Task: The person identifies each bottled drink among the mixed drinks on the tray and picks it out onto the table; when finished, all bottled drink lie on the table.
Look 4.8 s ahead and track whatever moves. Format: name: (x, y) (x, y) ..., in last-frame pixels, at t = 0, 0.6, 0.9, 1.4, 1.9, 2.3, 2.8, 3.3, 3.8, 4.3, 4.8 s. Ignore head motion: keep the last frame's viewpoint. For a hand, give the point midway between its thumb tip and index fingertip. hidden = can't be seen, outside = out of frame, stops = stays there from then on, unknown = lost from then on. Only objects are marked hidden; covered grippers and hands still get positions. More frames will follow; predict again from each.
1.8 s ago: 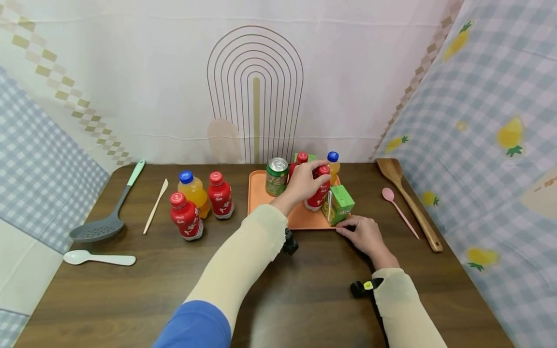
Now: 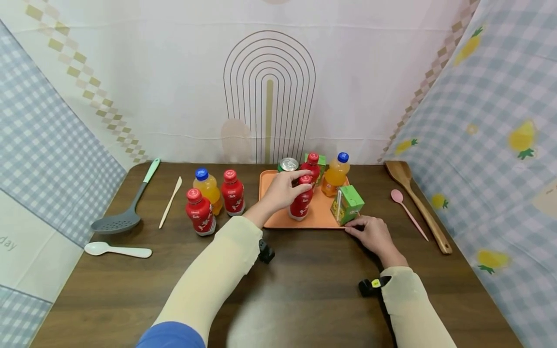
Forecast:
red drink bottle: (302, 200) (293, 202) (287, 203) (284, 203) (284, 203) (285, 202) (274, 208) (253, 214) (243, 216) (235, 217) (231, 217)
left hand: (313, 179) (303, 180) (296, 181) (291, 181) (290, 181) (291, 181) (280, 187) (257, 194) (244, 197) (237, 198) (233, 197)

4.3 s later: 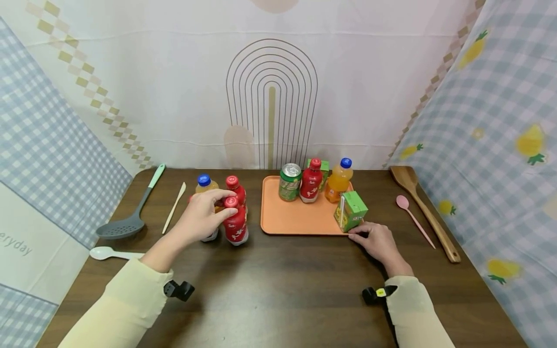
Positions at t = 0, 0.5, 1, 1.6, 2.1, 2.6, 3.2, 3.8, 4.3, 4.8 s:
left hand: (238, 203) (235, 202) (233, 203) (234, 203) (235, 193) (265, 175) (309, 160) (321, 158) (322, 162) (321, 164)

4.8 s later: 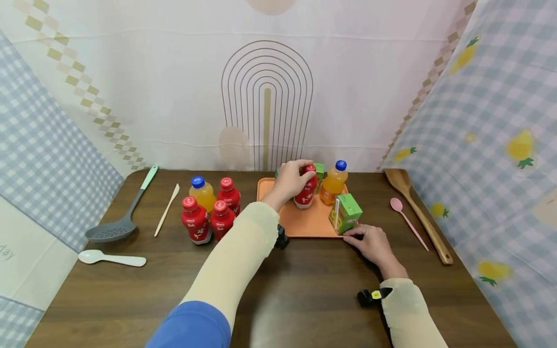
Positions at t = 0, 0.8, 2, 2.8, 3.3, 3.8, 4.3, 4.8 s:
red drink bottle: (306, 189) (301, 205) (294, 215) (294, 215) (294, 216) (288, 224) (274, 249) (250, 259)
left hand: (316, 166) (310, 184) (303, 192) (303, 194) (301, 194) (294, 203) (281, 229) (252, 242)

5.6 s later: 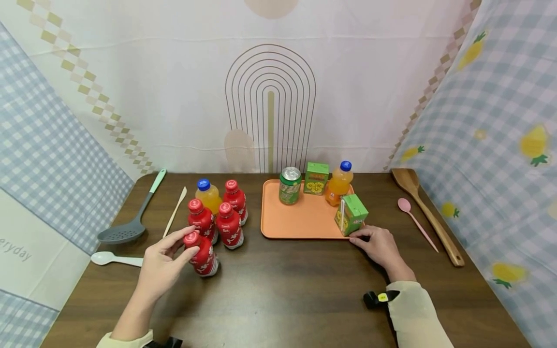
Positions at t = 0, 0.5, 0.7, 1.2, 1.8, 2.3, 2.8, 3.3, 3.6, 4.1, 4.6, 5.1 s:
left hand: (199, 238) (193, 237) (193, 238) (191, 237) (190, 235) (190, 236) (192, 230) (226, 220) (263, 211) (324, 192) (346, 171) (354, 164)

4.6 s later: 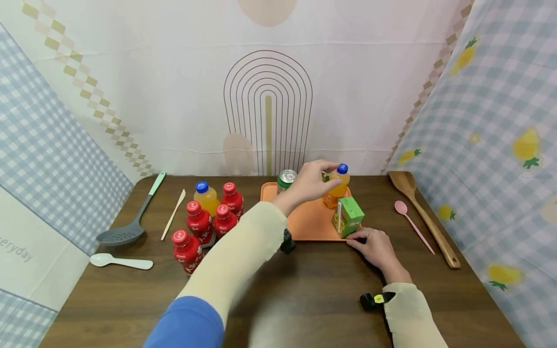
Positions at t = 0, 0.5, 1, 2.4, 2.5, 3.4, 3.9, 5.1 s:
orange soda bottle with blue cap: (336, 188) (336, 188) (337, 188) (332, 191) (329, 192) (319, 200) (310, 206) (297, 217)
left hand: (342, 173) (350, 166) (350, 169) (344, 171) (342, 172) (330, 179) (321, 186) (306, 198)

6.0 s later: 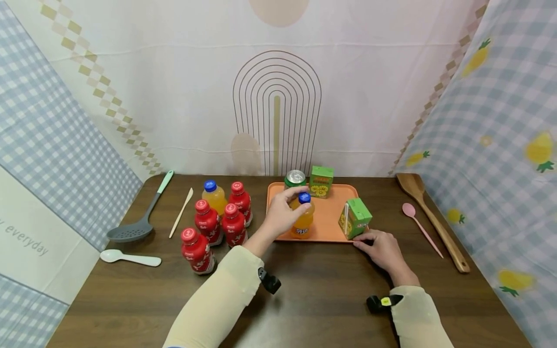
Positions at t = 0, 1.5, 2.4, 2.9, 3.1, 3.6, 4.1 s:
orange soda bottle with blue cap: (303, 217) (294, 217) (256, 254) (241, 255) (237, 255) (235, 256) (232, 256)
left hand: (312, 195) (301, 196) (260, 231) (243, 234) (238, 234) (236, 236) (233, 235)

